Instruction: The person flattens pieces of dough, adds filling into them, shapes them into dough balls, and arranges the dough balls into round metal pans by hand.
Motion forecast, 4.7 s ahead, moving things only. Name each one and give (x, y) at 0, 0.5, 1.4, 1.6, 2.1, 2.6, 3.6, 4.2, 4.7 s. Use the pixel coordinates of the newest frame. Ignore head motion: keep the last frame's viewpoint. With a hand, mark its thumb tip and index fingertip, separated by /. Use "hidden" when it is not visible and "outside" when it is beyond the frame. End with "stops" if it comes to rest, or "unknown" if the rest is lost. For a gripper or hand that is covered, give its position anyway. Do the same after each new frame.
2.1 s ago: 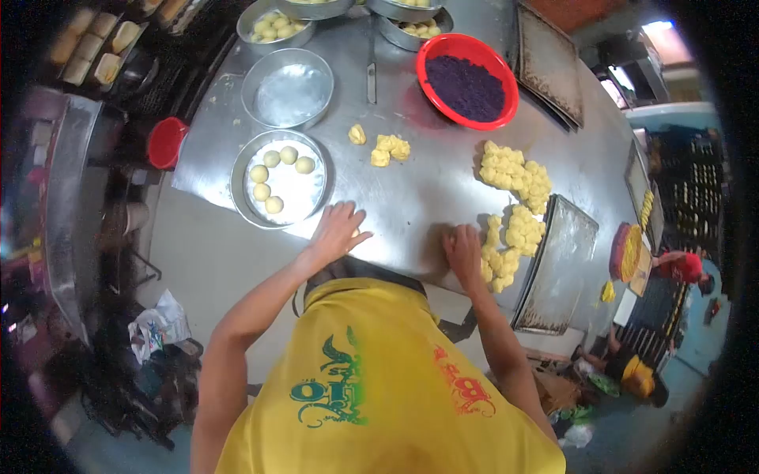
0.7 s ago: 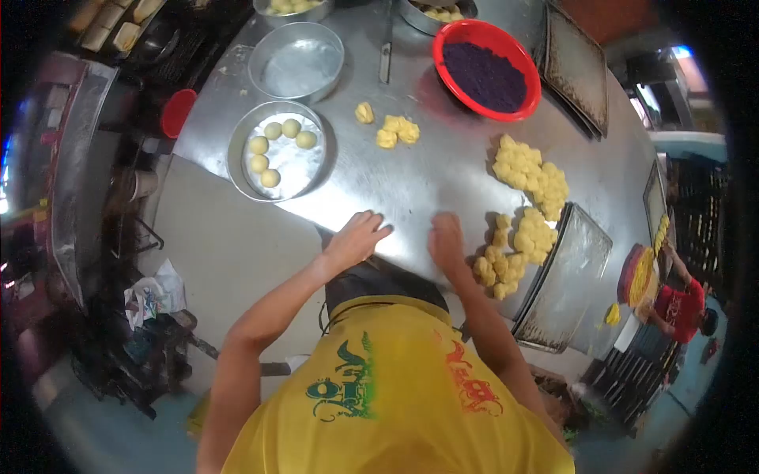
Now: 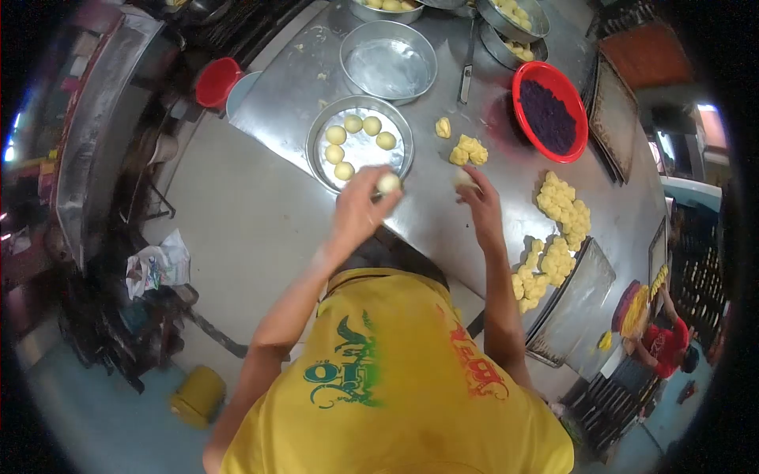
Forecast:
pale yellow dough ball: (388, 182) (364, 174) stops
pale yellow dough ball: (464, 178) (377, 162) stops
yellow dough piece: (459, 155) (459, 155) (454, 192) (433, 182) (446, 194) (455, 208) (463, 216) (464, 215) (429, 143)
left hand: (398, 193)/(389, 174) (365, 181)/(361, 163) (460, 188)/(455, 188) (446, 188)/(444, 183) (452, 201)/(452, 187) (463, 203)/(470, 198) (471, 217)/(472, 213) (413, 224)/(417, 209) (417, 221)/(423, 210)
right hand: (460, 184)/(462, 169) (377, 167)/(384, 161) (485, 191)/(479, 185) (548, 124)/(549, 122) (545, 132)/(543, 122) (467, 209)/(465, 198) (480, 220)/(477, 219) (469, 200)/(471, 195) (475, 160)/(480, 157)

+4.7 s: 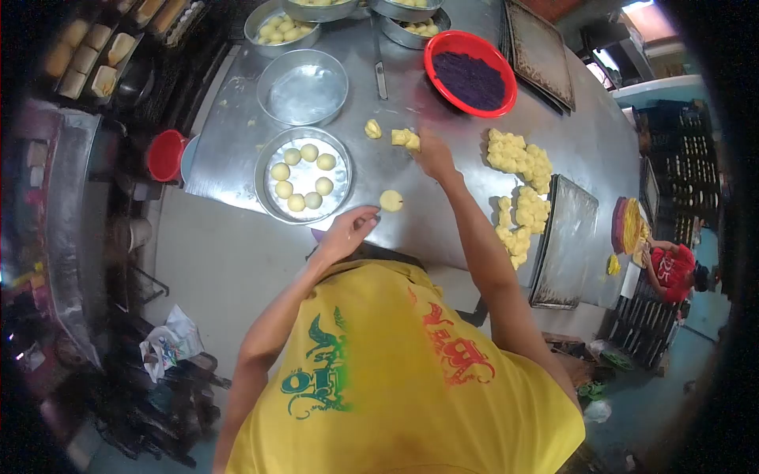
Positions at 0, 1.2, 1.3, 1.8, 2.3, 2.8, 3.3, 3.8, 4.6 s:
yellow dough piece: (413, 141) (416, 157) (411, 165) (403, 171) (408, 183) (471, 187) (463, 199) (459, 198) hidden
left hand: (374, 223)/(377, 211) (412, 159)/(415, 157) (408, 165)/(411, 159) (402, 175)/(401, 163) (403, 182)/(408, 171) (464, 187)/(466, 175) (458, 201)/(461, 197) (423, 203)/(425, 186) (381, 219)/(381, 207)
right hand: (413, 147)/(416, 143) (480, 107)/(478, 104) (476, 97)/(477, 96) (473, 109)/(472, 100) (409, 182)/(408, 175) (477, 192)/(472, 187) (468, 201)/(463, 192) (461, 203)/(465, 192) (459, 229)/(465, 217)

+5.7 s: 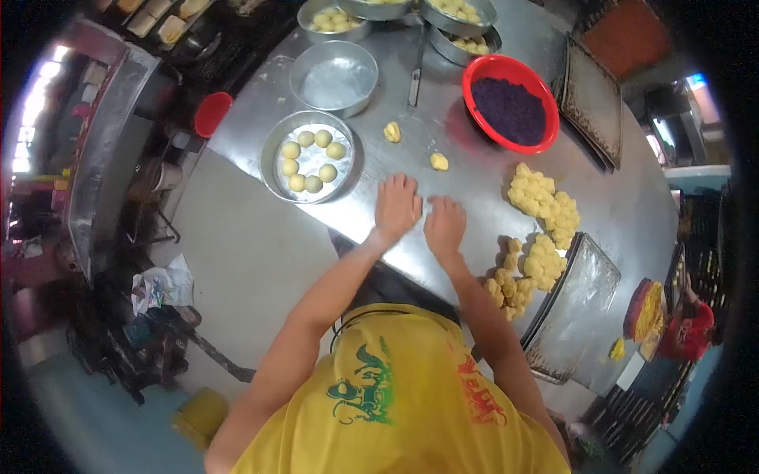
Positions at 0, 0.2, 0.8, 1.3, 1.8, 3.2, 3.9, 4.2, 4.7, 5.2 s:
yellow dough piece: hidden hidden (437, 235) (437, 235) (437, 235) (437, 235) (437, 235) (437, 235) (437, 236) (400, 188)
left hand: (414, 203)/(412, 194) (383, 210)/(390, 201) (327, 248)/(319, 236) (271, 227)/(269, 217) (258, 210)/(260, 200) (320, 185)/(323, 173) (291, 166)/(296, 161) (289, 177)/(294, 173) (298, 187)/(311, 166) (300, 170)/(308, 150)
right hand: (437, 218)/(434, 205) (457, 230)/(453, 218) outside outside/(242, 447) (129, 416)/(157, 379) (335, 163)/(333, 158) (330, 165)/(323, 150) (326, 161)/(330, 140) (435, 252)/(442, 225) (384, 192)/(386, 175)

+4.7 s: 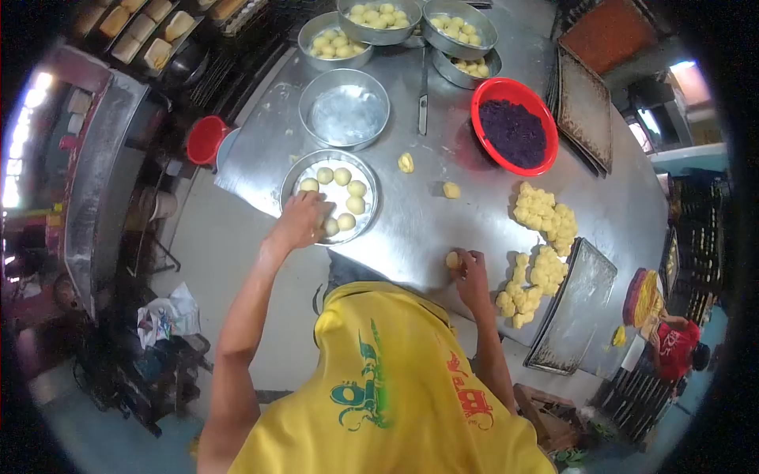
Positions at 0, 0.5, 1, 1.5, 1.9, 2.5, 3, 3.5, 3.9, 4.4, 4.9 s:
yellow dough piece: (453, 260) (422, 222) (323, 192) stops
yellow dough piece: (451, 190) (451, 190) (451, 190) (420, 219) (401, 220) (425, 216) (438, 227) (448, 230) (430, 235) stops
yellow dough piece: (406, 162) (406, 162) (406, 162) (406, 162) (406, 162) (406, 162) (406, 162) (406, 162) (406, 162) (405, 163) (429, 199)
left hand: (322, 227)/(334, 205) (324, 211)/(331, 191) (303, 205)/(305, 187) (424, 221)/(422, 211) (412, 217)/(414, 216) (422, 218)/(425, 207) (438, 233)/(444, 218) (443, 234)/(446, 223) (420, 233)/(424, 228) (401, 230)/(402, 210) (430, 198)/(432, 200)
right hand: (454, 275)/(459, 250) (412, 231)/(411, 214) (341, 187)/(346, 174) (424, 220)/(422, 214) (513, 158)/(509, 148) (496, 179)/(489, 170) (446, 225)/(442, 218) (453, 238)/(451, 228) (443, 232)/(439, 232) (406, 164)/(410, 164) (497, 170)/(495, 167)

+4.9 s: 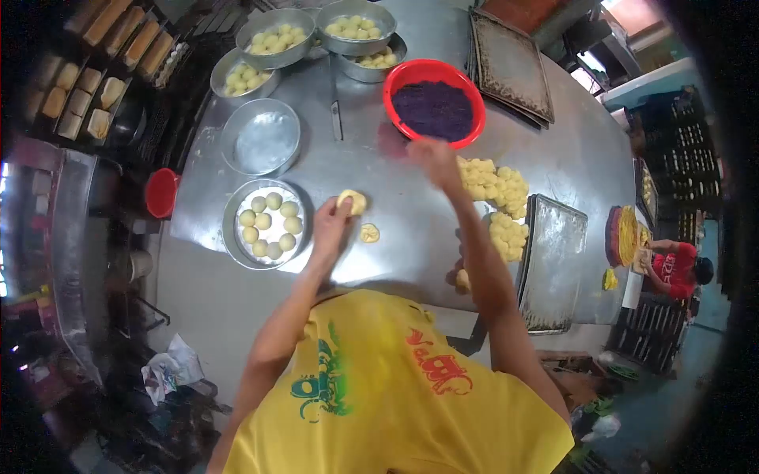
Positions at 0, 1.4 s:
yellow dough piece: (351, 201) (381, 227)
left hand: (349, 200)/(354, 201) (379, 237)/(382, 223)
right hand: (413, 154)/(411, 151) (386, 228)/(387, 219)

